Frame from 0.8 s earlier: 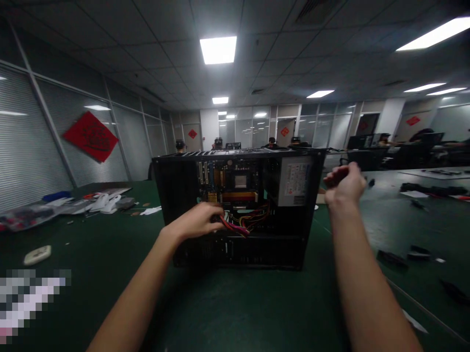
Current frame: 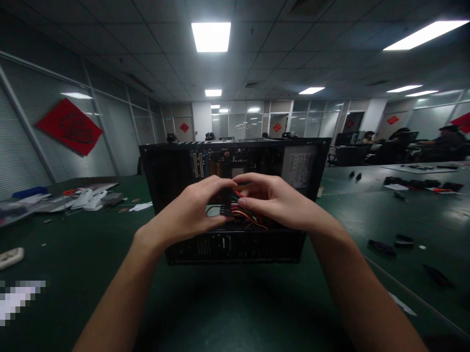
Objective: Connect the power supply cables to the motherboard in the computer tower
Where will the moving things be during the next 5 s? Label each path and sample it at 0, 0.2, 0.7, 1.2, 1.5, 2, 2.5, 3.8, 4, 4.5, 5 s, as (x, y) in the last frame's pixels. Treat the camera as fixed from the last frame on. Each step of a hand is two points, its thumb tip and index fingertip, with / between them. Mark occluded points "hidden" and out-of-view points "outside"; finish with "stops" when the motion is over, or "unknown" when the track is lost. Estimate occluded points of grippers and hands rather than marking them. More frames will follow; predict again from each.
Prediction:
left hand: (230, 220)/(240, 189) (228, 219)/(240, 190) (222, 215)/(237, 192) (226, 220)/(237, 193) (223, 218)/(235, 192) (228, 197)/(231, 187) (227, 195)/(228, 192) (229, 198)/(227, 196) (230, 200)/(230, 198) (231, 199)/(233, 198) (229, 205)/(233, 204)
right hand: (237, 202)/(226, 189) (234, 205)/(223, 193) (228, 212)/(218, 192) (226, 212)/(216, 194) (225, 211)/(215, 193) (229, 194)/(226, 177) (240, 192)/(227, 185) (236, 200)/(234, 194) (239, 197)/(238, 195) (248, 197)/(245, 198) (244, 208)/(243, 206)

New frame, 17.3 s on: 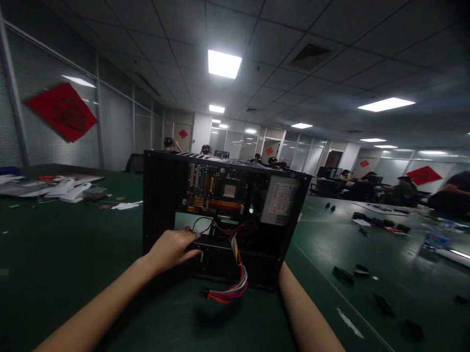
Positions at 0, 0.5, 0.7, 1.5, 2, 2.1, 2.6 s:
multicolored power cable bundle with black connector: (236, 286) (236, 286) (236, 286) (242, 281) (257, 291) (257, 292) (251, 322)

